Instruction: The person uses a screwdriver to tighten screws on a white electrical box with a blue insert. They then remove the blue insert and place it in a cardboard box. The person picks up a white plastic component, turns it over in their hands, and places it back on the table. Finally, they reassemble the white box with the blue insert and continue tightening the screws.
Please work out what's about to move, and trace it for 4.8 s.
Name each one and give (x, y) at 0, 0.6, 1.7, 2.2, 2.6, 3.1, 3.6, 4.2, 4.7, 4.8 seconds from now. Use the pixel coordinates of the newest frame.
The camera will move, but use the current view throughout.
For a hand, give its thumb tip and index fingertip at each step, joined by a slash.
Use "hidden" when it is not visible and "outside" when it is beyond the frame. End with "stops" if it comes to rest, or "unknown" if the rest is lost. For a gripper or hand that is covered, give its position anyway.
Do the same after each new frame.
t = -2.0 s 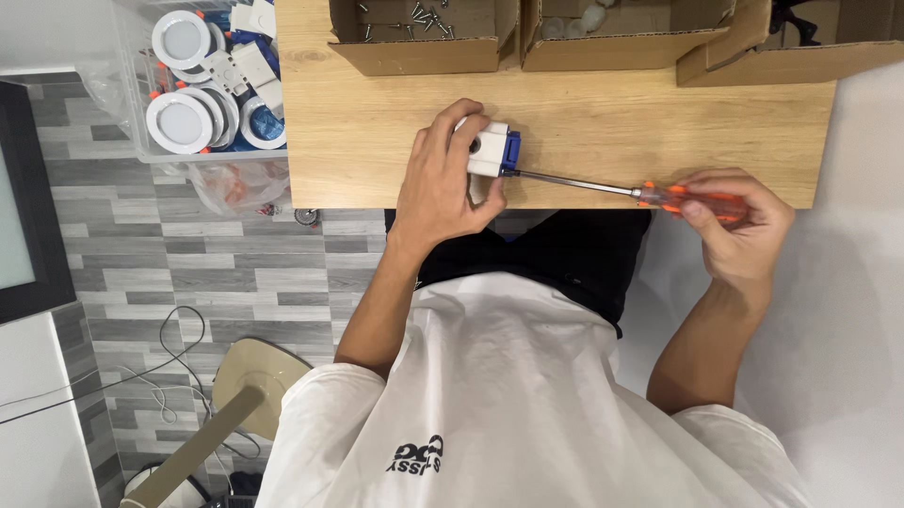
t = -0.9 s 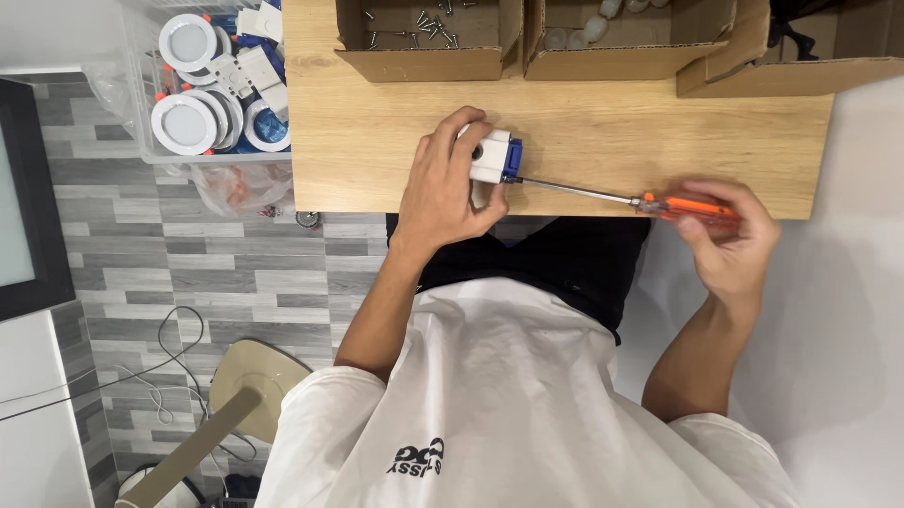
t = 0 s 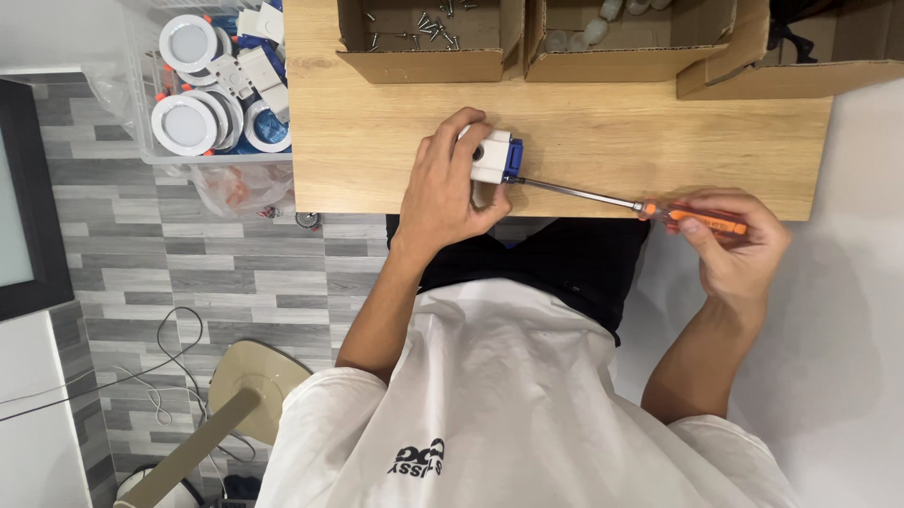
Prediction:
orange-handled screwdriver: (638, 207) (638, 206) (639, 203) (643, 202) (649, 205) (663, 212) (673, 212) (686, 186) (669, 192) (666, 196)
small metal screw: hidden hidden (508, 178) (509, 178) (516, 174) (530, 191) hidden hidden hidden hidden
left hand: (503, 189)/(491, 130) (504, 187)/(490, 128) (506, 183)/(489, 129) (509, 180)/(488, 130) (514, 177)/(488, 130) (531, 189)/(528, 186) outside/(409, 25) (539, 180)/(509, 127) (535, 203)/(513, 163) (531, 201)/(510, 166)
right hand: (683, 218)/(694, 205) (686, 207)/(692, 200) (705, 203)/(693, 193) (686, 221)/(716, 195) (706, 216)/(710, 208) (732, 230)/(732, 216) (740, 232)/(738, 222) (762, 220)/(757, 205) (757, 212)/(742, 203) (755, 212)/(739, 203)

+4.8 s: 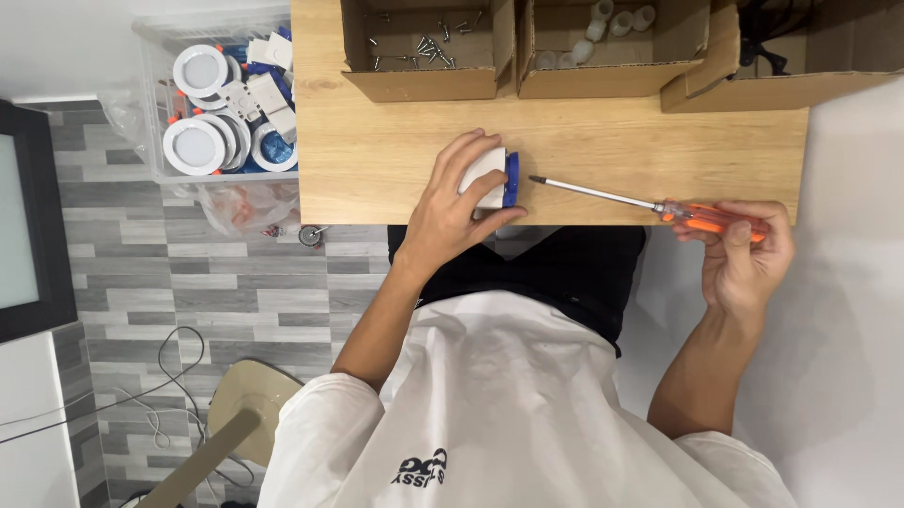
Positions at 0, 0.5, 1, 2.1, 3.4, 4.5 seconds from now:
orange-handled screwdriver: (655, 206) (640, 213) stops
left hand: (526, 211)/(505, 178) (527, 208)/(508, 171) (525, 208)/(512, 171) (529, 202)/(512, 170) (527, 203)/(511, 170) (508, 201)/(510, 171)
right hand: (740, 219)/(725, 212) (722, 218)/(709, 211) (703, 206)/(691, 213) (673, 231)/(695, 207) (686, 223)/(691, 203) (680, 227)/(692, 211)

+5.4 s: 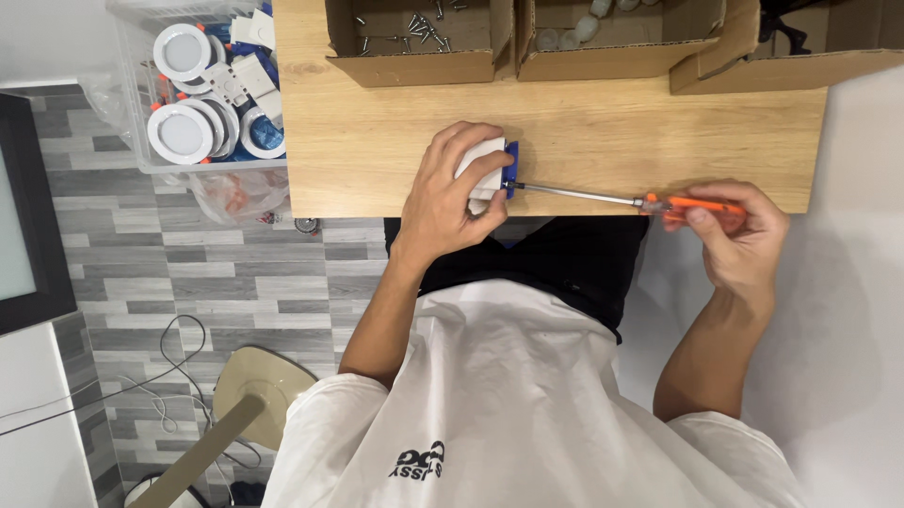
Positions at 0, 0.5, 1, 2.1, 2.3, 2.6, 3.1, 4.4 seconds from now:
orange-handled screwdriver: (637, 202) (637, 204) (636, 206) (637, 204) (639, 206) (649, 205) (658, 201) (659, 190)
white electrical box with blue insert: (487, 168) (487, 169) (488, 169) (489, 168) (490, 168) (494, 167) (525, 179) (525, 179)
left hand: (503, 184)/(508, 159) (503, 184)/(508, 161) (503, 185)/(508, 160) (505, 184)/(508, 159) (505, 184)/(510, 159) (509, 191)/(491, 131) (455, 175)/(508, 124) (502, 123)/(500, 99)
right hand: (691, 208)/(695, 192) (688, 206)/(689, 193) (710, 198)/(685, 192) (684, 218)/(694, 184) (695, 215)/(706, 185) (701, 229)/(720, 212) (724, 231)/(733, 213) (722, 221)/(727, 209)

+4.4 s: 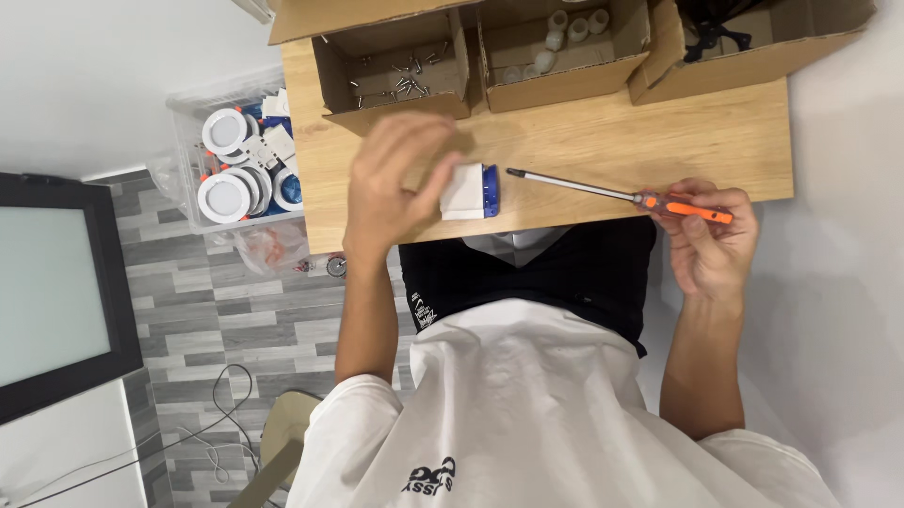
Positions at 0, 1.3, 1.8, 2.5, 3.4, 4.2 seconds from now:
orange-handled screwdriver: (630, 196) (638, 207) (630, 209) (623, 214) stops
left hand: (460, 154)/(455, 134) (502, 205)/(491, 190) stops
right hand: (693, 217)/(697, 206) (706, 214)/(714, 204) (696, 214)/(704, 202) (674, 214)/(677, 208) (666, 217)/(670, 207) (666, 230)/(689, 196)

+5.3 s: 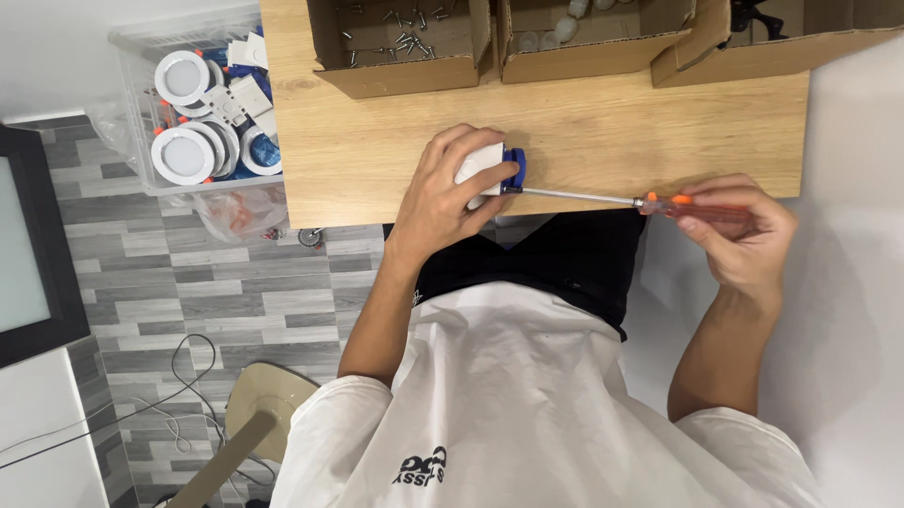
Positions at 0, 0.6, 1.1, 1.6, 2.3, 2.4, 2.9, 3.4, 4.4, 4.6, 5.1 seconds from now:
orange-handled screwdriver: (637, 202) (639, 203) (639, 201) (638, 202) (640, 200) (640, 198) (641, 203) (638, 206) (655, 208) (660, 214) (664, 207)
left hand: (510, 187)/(513, 168) (509, 185)/(514, 168) (512, 187)/(513, 166) (511, 188)/(514, 167) (512, 187)/(514, 166) (514, 190)/(514, 166) (505, 189)/(513, 168) (507, 186)/(512, 166) (519, 185)/(511, 171) (519, 192)/(514, 194) (413, 31)/(401, 36)
right hand: (681, 221)/(696, 204) (679, 220)/(699, 201) (685, 211)/(695, 192) (700, 195)/(691, 193) (695, 205)/(698, 190) (695, 209)/(702, 192) (691, 209)/(688, 197) (696, 195)/(689, 193) (698, 235)/(722, 226) (707, 241)/(730, 232) (708, 235)/(732, 230)

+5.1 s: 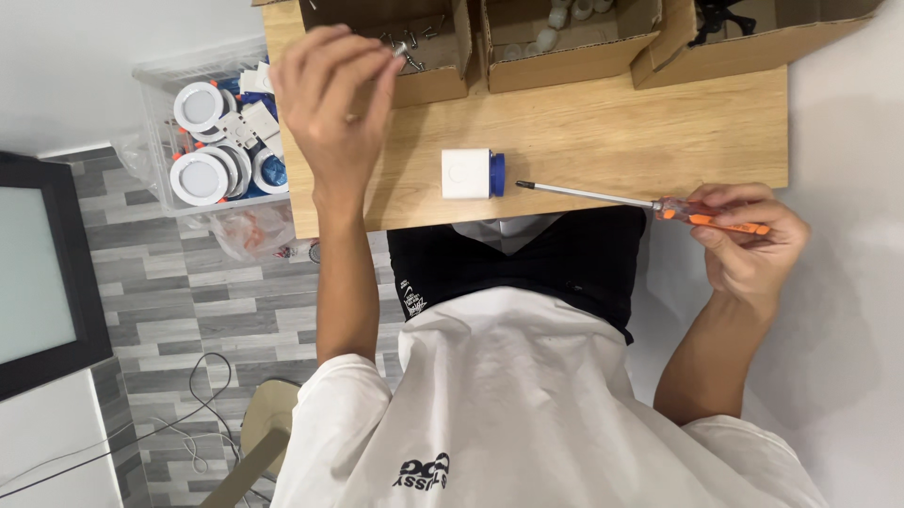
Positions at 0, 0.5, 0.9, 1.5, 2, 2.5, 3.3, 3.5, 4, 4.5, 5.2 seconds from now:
orange-handled screwdriver: (651, 205) (660, 176) (652, 178) (631, 189) (626, 194) (622, 195) stops
left hand: (399, 51)/(386, 56) (511, 198)/(483, 152) (514, 195)/(488, 162) (498, 192)/(492, 175) (496, 189)/(494, 181) stops
right hand: (696, 230)/(719, 223) (717, 204)/(732, 199) (709, 201)/(733, 185) (693, 193)/(709, 184) (688, 197)/(703, 187) (684, 191)/(690, 183) (684, 175)/(662, 189) (675, 192)/(679, 181) (681, 177)/(669, 184) (664, 210)/(685, 189) (654, 212)/(669, 186)

